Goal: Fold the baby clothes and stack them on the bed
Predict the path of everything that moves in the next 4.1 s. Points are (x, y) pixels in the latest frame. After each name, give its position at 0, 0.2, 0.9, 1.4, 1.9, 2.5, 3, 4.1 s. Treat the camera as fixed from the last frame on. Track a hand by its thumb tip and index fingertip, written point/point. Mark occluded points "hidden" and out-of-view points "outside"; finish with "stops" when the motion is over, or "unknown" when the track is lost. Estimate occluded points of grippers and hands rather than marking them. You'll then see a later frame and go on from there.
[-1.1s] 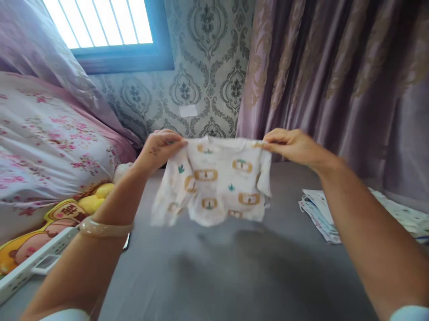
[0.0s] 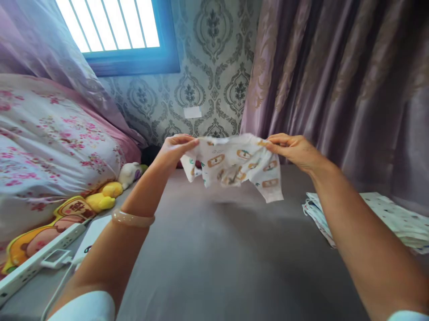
white lion-print baby shirt: (229, 162) (226, 178) (230, 173) (230, 198) (230, 226) (228, 222) (227, 219) (227, 215)
left hand: (205, 148)/(202, 151) (204, 153)/(200, 155) (195, 144)/(197, 144) (180, 156)/(180, 154) (196, 188)/(197, 190) (198, 188)/(200, 188) (204, 187)/(203, 188) (195, 190)/(190, 194)
right hand: (262, 150)/(261, 152) (258, 153)/(259, 154) (263, 149)/(261, 147) (276, 159)/(268, 154) (248, 188)/(247, 187) (241, 190)/(242, 190) (236, 188)/(236, 188) (252, 192)/(253, 198)

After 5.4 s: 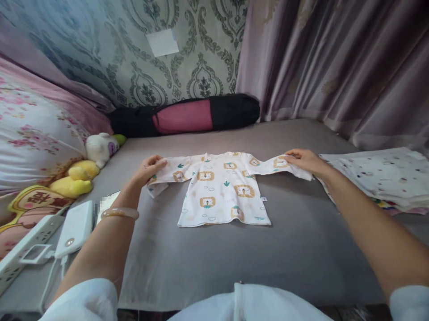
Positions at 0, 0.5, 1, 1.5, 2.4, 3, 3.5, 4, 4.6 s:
left hand: (168, 162)/(164, 165) (164, 161)/(164, 159) (184, 179)/(184, 178) (178, 171)/(180, 172) (185, 204)/(178, 199) (217, 181)/(214, 173) (210, 176)/(208, 173) (215, 165)/(212, 157) (215, 165)/(212, 159)
right hand: (284, 158)/(282, 157) (293, 154)/(290, 154) (260, 198)/(269, 207) (259, 211)/(269, 217) (266, 213)/(272, 219) (225, 186)/(227, 174) (230, 175)/(234, 166) (226, 163)/(229, 154) (277, 159)/(276, 156)

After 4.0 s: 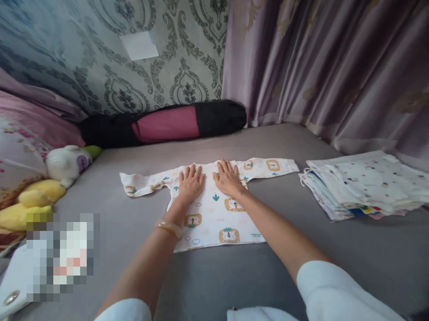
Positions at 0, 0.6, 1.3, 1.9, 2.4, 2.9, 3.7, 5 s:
left hand: (204, 176)/(200, 167) (203, 176)/(200, 168) (239, 174)/(241, 168) (245, 178)/(242, 166) (249, 179)/(241, 164) (247, 180)/(239, 162) (192, 168)/(195, 168) (187, 180)/(189, 170)
right hand: (215, 173)/(218, 163) (267, 166)/(266, 163) (280, 164)/(293, 163) (279, 152)/(279, 149) (267, 146)/(269, 143) unknown

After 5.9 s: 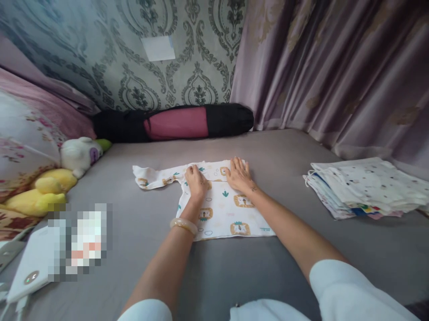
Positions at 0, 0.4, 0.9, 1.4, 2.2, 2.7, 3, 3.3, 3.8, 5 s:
left hand: (199, 174)/(198, 167) (211, 174)/(205, 166) (211, 174)/(202, 167) (143, 178)/(141, 177) (152, 175)/(147, 175) (122, 154)/(120, 151) (131, 139)/(135, 132) (150, 142)/(152, 135) (208, 157)/(211, 155) (196, 174)/(194, 170)
right hand: (226, 168)/(231, 160) (215, 172)/(215, 164) (231, 167)/(240, 160) (192, 175)/(194, 165) (184, 174)/(186, 166) (181, 175)/(185, 166) (172, 179)/(185, 165) (189, 168)/(193, 159) (230, 164)/(222, 166) (241, 166)/(243, 156)

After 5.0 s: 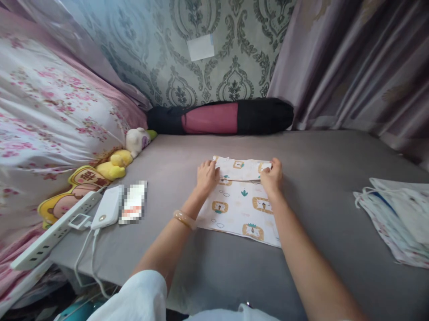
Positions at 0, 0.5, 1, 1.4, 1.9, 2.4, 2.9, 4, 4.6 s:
left hand: (218, 169)/(217, 165) (236, 170)/(232, 161) (225, 166)/(221, 159) (232, 197)/(231, 183) (207, 202)/(207, 191) (198, 216)/(196, 206) (200, 221)/(199, 207) (200, 193)/(201, 196) (211, 181)/(212, 171)
right hand: (267, 168)/(272, 157) (242, 177)/(243, 167) (258, 173)/(263, 165) (243, 194)/(246, 180) (272, 215)/(270, 200) (289, 238)/(293, 242) (289, 233)/(282, 229) (296, 213)/(293, 205) (269, 201)/(271, 181)

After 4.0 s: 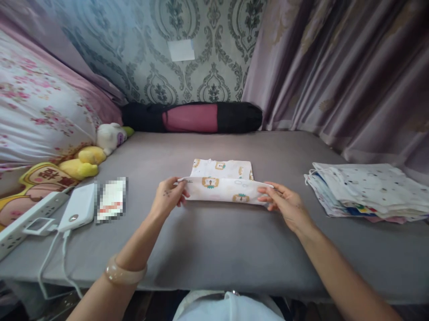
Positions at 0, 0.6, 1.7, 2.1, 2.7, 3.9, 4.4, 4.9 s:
white lion-print baby shirt: (223, 183) (225, 175) stops
left hand: (188, 181)/(188, 184) (196, 172)/(197, 164) (210, 174)/(205, 163) (203, 172)/(196, 166) (187, 185)/(184, 188) (221, 171)/(220, 164) (218, 170)/(212, 161) (215, 169)/(208, 161)
right hand: (265, 187)/(264, 184) (246, 184)/(247, 168) (241, 180)/(241, 168) (245, 179)/(246, 170) (257, 188)/(260, 193) (224, 173)/(222, 164) (229, 171)/(231, 162) (233, 170)/(237, 161)

